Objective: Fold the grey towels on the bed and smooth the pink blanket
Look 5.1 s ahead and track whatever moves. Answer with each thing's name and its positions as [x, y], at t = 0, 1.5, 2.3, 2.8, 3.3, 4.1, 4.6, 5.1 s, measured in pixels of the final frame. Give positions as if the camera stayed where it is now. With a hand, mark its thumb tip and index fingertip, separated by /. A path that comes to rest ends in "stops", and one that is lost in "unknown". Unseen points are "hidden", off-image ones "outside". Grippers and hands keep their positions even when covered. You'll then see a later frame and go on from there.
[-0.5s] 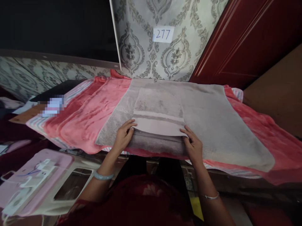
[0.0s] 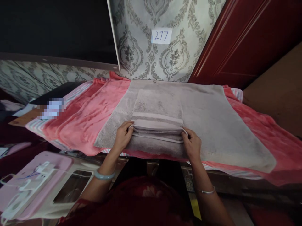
left hand: [132, 126]/[135, 127] [128, 131]/[134, 120] [126, 132]/[134, 121] [127, 132]/[135, 121] [129, 132]/[134, 120] [127, 134]/[135, 122] [126, 133]/[134, 122] [127, 133]/[133, 120]
right hand: [183, 132]/[180, 130] [182, 138]/[177, 124] [183, 141]/[176, 126] [183, 141]/[177, 126] [183, 140]/[181, 126] [183, 141]/[178, 127] stops

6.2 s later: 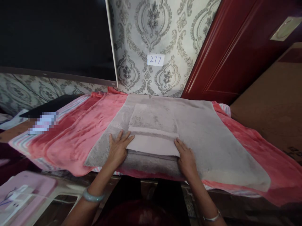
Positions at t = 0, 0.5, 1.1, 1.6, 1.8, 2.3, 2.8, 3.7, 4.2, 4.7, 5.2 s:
left hand: [121, 148]/[134, 136] [121, 149]/[135, 136] [122, 148]/[134, 136] [122, 147]/[129, 133] [122, 147]/[130, 135] [122, 147]/[132, 135] [121, 147]/[134, 136] [122, 148]/[131, 134] [124, 142]/[129, 131] [146, 139]/[145, 129] [144, 141]/[141, 130]
right hand: [185, 158]/[173, 141] [184, 157]/[172, 141] [185, 158]/[175, 140] [185, 157]/[178, 139] [186, 157]/[177, 141] [185, 158]/[177, 141] [185, 158]/[177, 140] [186, 158]/[175, 140] [185, 151]/[180, 137] [165, 139]/[166, 129] [167, 141]/[168, 132]

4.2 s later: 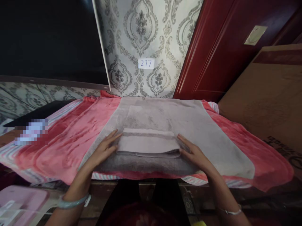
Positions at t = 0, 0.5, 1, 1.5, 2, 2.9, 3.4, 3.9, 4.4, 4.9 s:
left hand: [118, 144]/[123, 134] [141, 140]/[139, 130] [139, 142]/[136, 131] [146, 141]/[144, 131] [148, 145]/[143, 134] [147, 126]/[143, 118] [145, 126]/[138, 119] [140, 128]/[135, 120] [137, 136]/[135, 126] [144, 146]/[145, 135]
right hand: [178, 148]/[173, 136] [159, 139]/[159, 129] [162, 141]/[162, 132] [154, 140]/[151, 131] [153, 142]/[154, 132] [153, 127]/[153, 120] [154, 128]/[157, 121] [162, 131]/[164, 124] [159, 129]/[158, 122] [153, 123]/[152, 117]

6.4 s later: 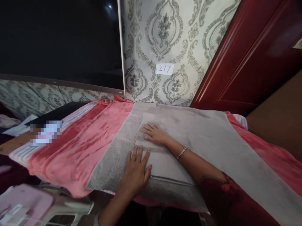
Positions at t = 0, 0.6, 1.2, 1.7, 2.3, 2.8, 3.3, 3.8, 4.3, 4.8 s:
left hand: [148, 165]/[149, 152] [146, 165]/[149, 151] [146, 163]/[148, 151] [163, 178]/[173, 164] [165, 179]/[172, 164] [167, 181]/[172, 172] [157, 195]/[159, 185] [156, 189]/[156, 179] [157, 186]/[156, 177] [165, 171]/[159, 169]
right hand: [143, 138]/[140, 130] [146, 122]/[145, 116] [149, 132]/[146, 124] [165, 126]/[162, 121] [170, 123]/[170, 118] [197, 171]/[193, 157] [202, 172]/[201, 157] [206, 169]/[205, 160] [199, 169]/[197, 162] [200, 174]/[197, 165]

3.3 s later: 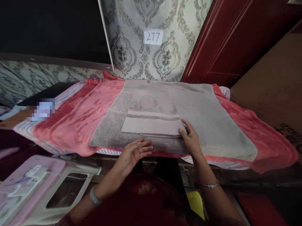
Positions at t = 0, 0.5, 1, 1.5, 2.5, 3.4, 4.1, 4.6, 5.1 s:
small grey striped towel: [154, 113] [154, 113] [153, 112] [153, 112] hidden [128, 135] [152, 117] stops
left hand: [142, 143]/[145, 139] [142, 140]/[143, 135] [142, 138]/[142, 133] [149, 128]/[145, 128] unknown
right hand: [179, 129]/[181, 120] [183, 126]/[184, 121] [177, 128]/[177, 123] [178, 130]/[176, 125] [176, 112]/[174, 110] [146, 106]/[146, 107] [179, 111]/[176, 115] [177, 114]/[177, 114] [159, 101]/[160, 94]

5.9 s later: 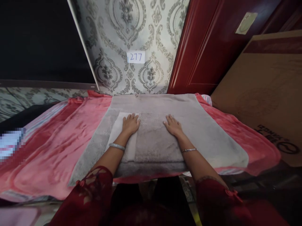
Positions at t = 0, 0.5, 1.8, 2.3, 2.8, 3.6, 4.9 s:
small grey striped towel: [146, 136] [146, 136] [146, 136] [145, 137] [146, 137] [146, 136] [142, 140]
left hand: [139, 121]/[138, 117] [136, 129]/[136, 122] [119, 132]/[117, 125] [118, 127]/[116, 130] unknown
right hand: [163, 122]/[165, 117] [149, 135]/[152, 124] [173, 138]/[175, 128] [172, 132]/[175, 124] [172, 126]/[170, 129] [170, 125]/[170, 122] [171, 134]/[170, 130]

